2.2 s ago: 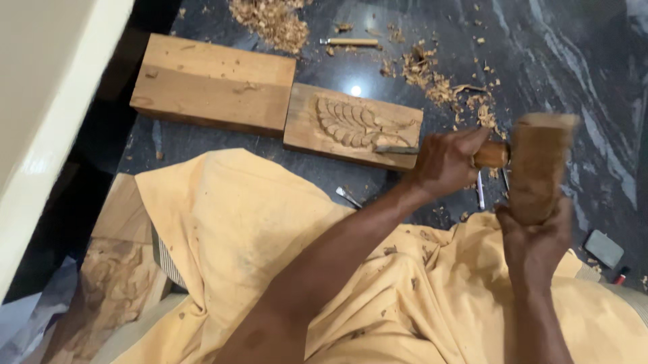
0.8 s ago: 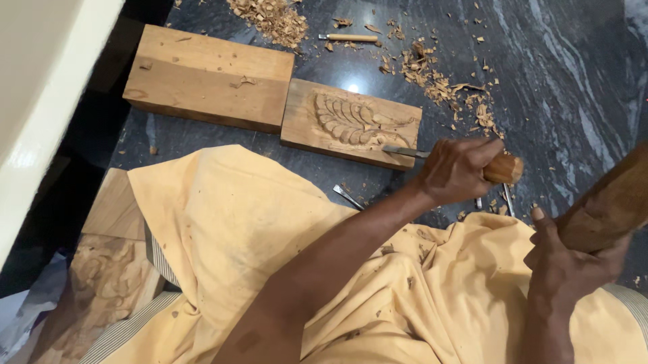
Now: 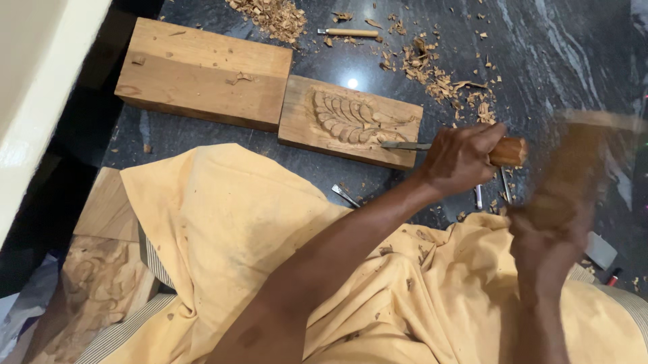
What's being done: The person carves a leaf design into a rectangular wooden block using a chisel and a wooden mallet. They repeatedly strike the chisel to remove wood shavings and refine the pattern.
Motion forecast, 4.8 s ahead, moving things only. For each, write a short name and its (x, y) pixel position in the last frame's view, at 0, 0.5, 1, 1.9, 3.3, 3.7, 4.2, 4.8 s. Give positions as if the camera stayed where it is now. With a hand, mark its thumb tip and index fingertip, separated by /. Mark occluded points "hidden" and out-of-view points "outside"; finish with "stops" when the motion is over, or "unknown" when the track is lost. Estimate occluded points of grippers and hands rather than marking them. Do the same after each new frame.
wooden-handled chisel: (454, 149) (441, 143) (453, 151) (450, 149) (440, 146) (467, 160) (451, 145) (445, 145)
wooden block mallet: (569, 177) (593, 197) (604, 213) (605, 183) (536, 163) (597, 173) (623, 199) (592, 174)
left hand: (493, 156)/(498, 137) (487, 149)/(487, 137) (489, 152)/(496, 139) (486, 154)/(492, 139) (476, 148)/(484, 135) (509, 168)/(512, 159) (488, 155)/(489, 136) (484, 152)/(484, 139)
right hand: (522, 207)/(568, 196) (530, 196)/(573, 192) (550, 214)/(599, 209) (539, 185)/(574, 187) (507, 188)/(549, 187) (525, 193)/(576, 182) (544, 201)/(628, 190) (502, 195)/(558, 189)

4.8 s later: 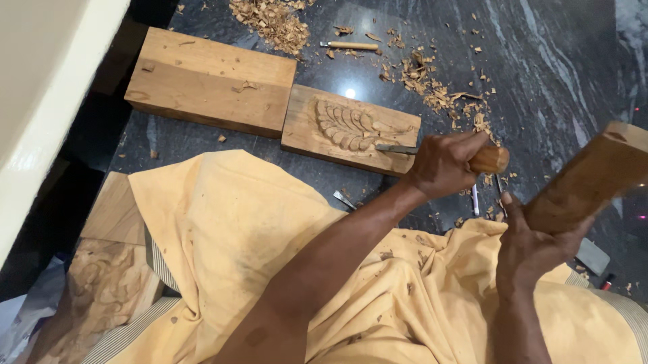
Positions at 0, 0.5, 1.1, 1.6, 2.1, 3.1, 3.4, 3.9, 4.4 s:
wooden-handled chisel: (442, 154) (438, 160) (417, 168) (418, 169) (448, 203) (425, 182) (425, 183) (423, 185) (416, 192)
wooden block mallet: (582, 184) (573, 194) (496, 195) (507, 205) (582, 223) (561, 231) (592, 266) (583, 258) (495, 231)
left hand: (480, 161)/(479, 149) (475, 173)/(474, 154) (458, 180)/(458, 168) (446, 187)/(450, 176) (494, 227)/(498, 209) (462, 197)/(469, 181) (464, 196)/(467, 178) (458, 198)/(457, 183) (457, 206)/(454, 195)
right hand: (497, 202)/(550, 198) (489, 210)/(539, 202) (468, 214)/(511, 214) (462, 220)/(506, 223) (506, 239)/(552, 233) (493, 251)/(538, 250) (526, 254)/(595, 260) (499, 242)/(561, 250) (471, 257)/(508, 255)

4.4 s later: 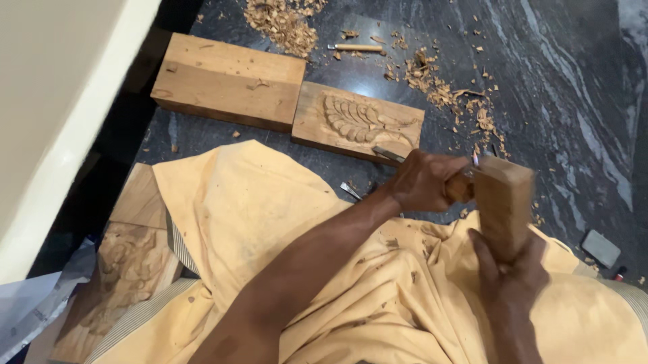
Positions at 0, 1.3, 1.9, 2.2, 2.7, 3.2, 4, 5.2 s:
wooden-handled chisel: (424, 172) (438, 162) (440, 160) (434, 156) (442, 155) (442, 155) (427, 167) (396, 170)
wooden block mallet: (504, 210) (581, 226) (573, 192) (559, 195) (595, 216) (581, 195) (526, 208) (447, 229)
left hand: (464, 185)/(461, 173) (475, 178)/(474, 164) (483, 165)/(473, 157) (472, 164)/(470, 155) (483, 163)/(480, 154) (480, 161)/(477, 149) (466, 181)/(462, 173) (423, 205)/(427, 181)
right hand: (481, 237)/(519, 233) (512, 239)/(587, 234) (507, 212)/(561, 210) (502, 214)/(556, 213) (531, 227)/(617, 220) (517, 214)/(563, 210) (488, 231)/(533, 228) (462, 252)/(484, 233)

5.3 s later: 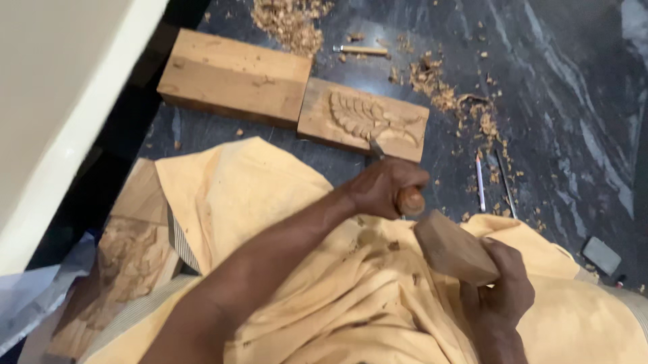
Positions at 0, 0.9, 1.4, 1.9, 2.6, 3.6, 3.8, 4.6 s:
wooden-handled chisel: (393, 173) (433, 166) (435, 158) (430, 164) (419, 164) (414, 160) (411, 163) (407, 169)
wooden block mallet: (458, 251) (577, 225) (519, 189) (554, 204) (494, 196) (518, 205) (494, 204) (502, 204)
left hand: (410, 205)/(410, 190) (466, 183)/(469, 167) (480, 168)/(464, 160) (468, 177)/(461, 166) (459, 178)/(456, 166) (446, 178)/(447, 163) (446, 182)/(439, 169) (435, 196)/(434, 181)
right hand: (462, 256)/(484, 237) (526, 238)/(557, 233) (492, 217)/(513, 223) (510, 230)/(529, 229) (482, 223)/(500, 219) (480, 231)/(502, 233) (469, 230)/(494, 227) (477, 232)/(497, 233)

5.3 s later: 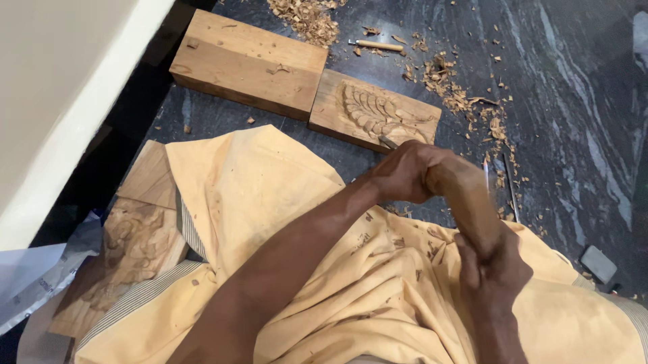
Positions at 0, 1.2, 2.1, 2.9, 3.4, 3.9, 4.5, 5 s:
wooden-handled chisel: (413, 162) (378, 74) (418, 86) (381, 94) (448, 180) (458, 159) (457, 149) (455, 151)
wooden block mallet: (470, 209) (529, 213) (501, 56) (495, 216) (551, 235) (553, 240) (589, 239) (558, 179)
left hand: (447, 187)/(442, 172) (396, 33)/(393, 45) (450, 65)/(450, 56) (407, 72)/(405, 55) (475, 195)/(512, 165) (501, 180)/(519, 133) (499, 161)/(511, 126) (494, 160)/(503, 137)
right hand: (464, 237)/(493, 224) (517, 228)/(508, 228) (511, 106)/(541, 66) (460, 240)/(473, 240) (500, 252)/(514, 250) (505, 258)/(521, 249) (540, 243)/(556, 248) (519, 207)/(540, 203)

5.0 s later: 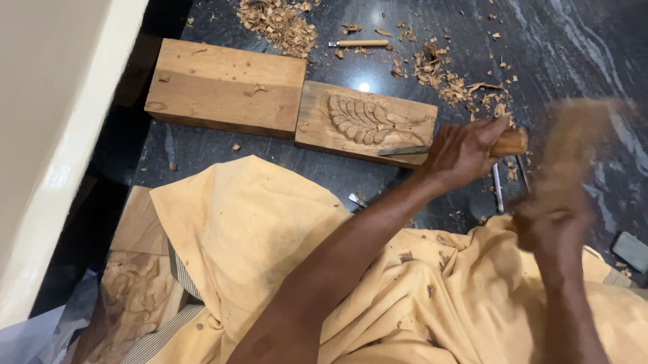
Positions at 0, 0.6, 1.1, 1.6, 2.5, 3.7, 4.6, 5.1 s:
wooden-handled chisel: (453, 147) (432, 144) (456, 159) (451, 140) (434, 153) (440, 172) (433, 150) (439, 161)
wooden block mallet: (567, 167) (528, 165) (590, 179) (610, 188) (526, 170) (571, 220) (524, 169) (535, 176)
left hand: (495, 153)/(502, 129) (479, 145)/(486, 132) (503, 156)/(516, 150) (495, 141)/(499, 113) (472, 153)/(484, 132) (499, 190)/(488, 171) (469, 150)/(474, 138) (482, 151)/(496, 146)
right hand: (528, 200)/(550, 194) (501, 201)/(526, 188) (531, 196)/(556, 193) (559, 186)/(597, 181) (497, 204)/(526, 197) (515, 235)/(539, 229) (501, 202)/(519, 191) (499, 205)/(530, 187)

